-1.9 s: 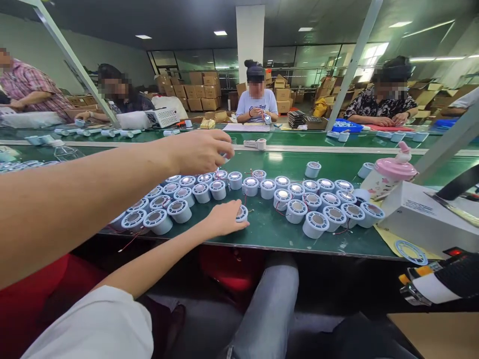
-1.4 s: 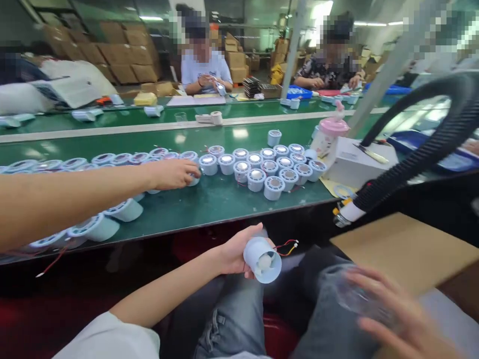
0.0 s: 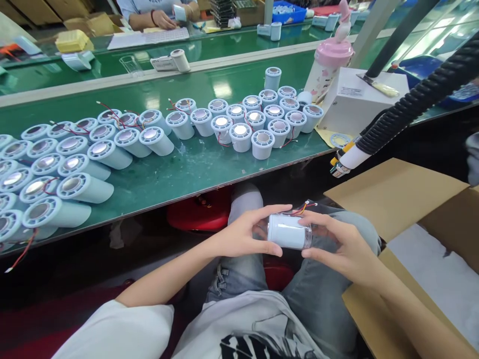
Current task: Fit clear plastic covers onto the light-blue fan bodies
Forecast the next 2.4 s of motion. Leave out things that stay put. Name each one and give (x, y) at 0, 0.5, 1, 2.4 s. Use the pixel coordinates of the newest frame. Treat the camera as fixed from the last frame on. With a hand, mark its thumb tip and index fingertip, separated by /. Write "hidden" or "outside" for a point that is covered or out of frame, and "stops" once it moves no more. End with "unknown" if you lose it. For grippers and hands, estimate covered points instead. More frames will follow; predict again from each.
light-blue fan body: (286, 231) (288, 233) (288, 235) (276, 230)
clear plastic cover: (296, 232) (298, 234) (298, 237) (317, 227)
left hand: (286, 258)/(293, 208) (286, 261)/(298, 211) (284, 264)/(297, 214) (278, 252)/(280, 218)
right hand: (303, 249)/(298, 225) (306, 242)/(299, 220) (307, 225)/(298, 224) (333, 211)/(312, 220)

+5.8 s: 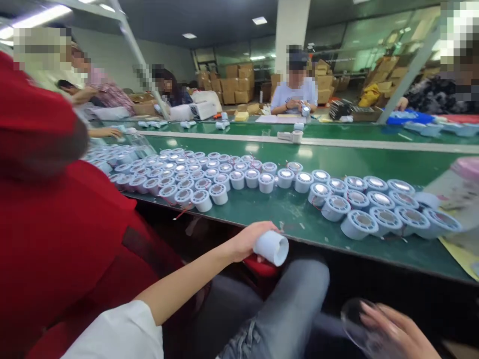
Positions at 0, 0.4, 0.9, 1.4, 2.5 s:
light-blue fan body: (272, 247) (351, 305) (362, 314) (359, 314) (362, 327)
clear plastic cover: hidden (385, 334) (382, 327) (373, 325) (379, 341)
left hand: (272, 225)/(277, 236) (369, 318)/(367, 304) (369, 353)/(375, 299) (362, 352)/(371, 289) outside/(380, 306)

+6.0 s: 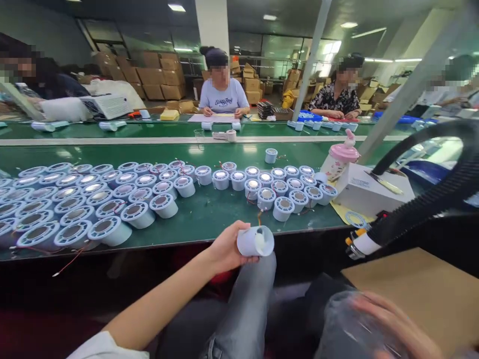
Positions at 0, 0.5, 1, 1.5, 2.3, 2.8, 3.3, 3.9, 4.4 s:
light-blue fan body: (255, 241) (286, 299) (297, 296) (319, 268) (326, 271) (311, 307) (312, 315) (311, 320) (309, 320)
clear plastic cover: (353, 324) (308, 284) (315, 304) (332, 276) (338, 279) (326, 317) (326, 323) (326, 329) (324, 329)
left hand: (255, 220)/(261, 237) (299, 294)/(303, 297) (302, 333)/(309, 280) (328, 280)/(325, 258) (331, 287)/(332, 257) (309, 352)/(325, 284) (306, 357)/(324, 289) outside/(326, 297) (306, 358)/(323, 305)
right hand: (334, 327)/(324, 291) (309, 302)/(304, 302) (317, 288)/(324, 316) (330, 291)/(328, 265) (340, 299)/(342, 273) (331, 343)/(328, 300) (336, 333)/(328, 304) (334, 303)/(322, 317) (326, 295)/(324, 357)

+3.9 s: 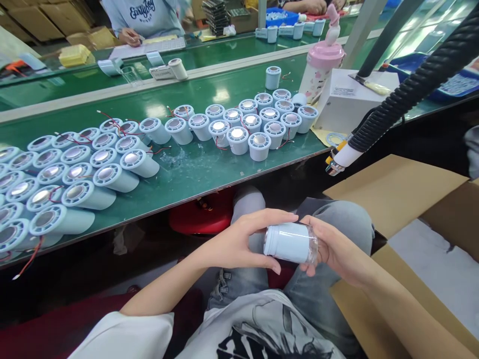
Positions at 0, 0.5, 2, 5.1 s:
clear plastic cover: (301, 244) (299, 244) (290, 233) hidden
left hand: (282, 276)/(299, 220) (283, 272)/(296, 228) (277, 259)/(278, 199) (451, 262)/(440, 259)
right hand: (307, 223)/(297, 236) (300, 218)/(299, 264) (296, 258)/(292, 216) (455, 257)/(457, 251)

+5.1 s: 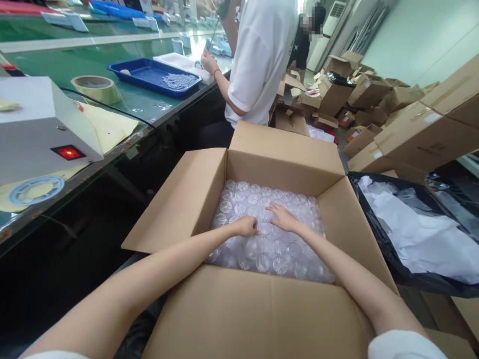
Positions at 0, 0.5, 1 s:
clear plastic cover: hidden (266, 227) (270, 215)
left hand: (265, 228)/(263, 227) (264, 209)/(263, 212) (269, 208)/(267, 206)
right hand: (268, 215)/(268, 209) (264, 211)/(256, 218) (269, 206)/(266, 210)

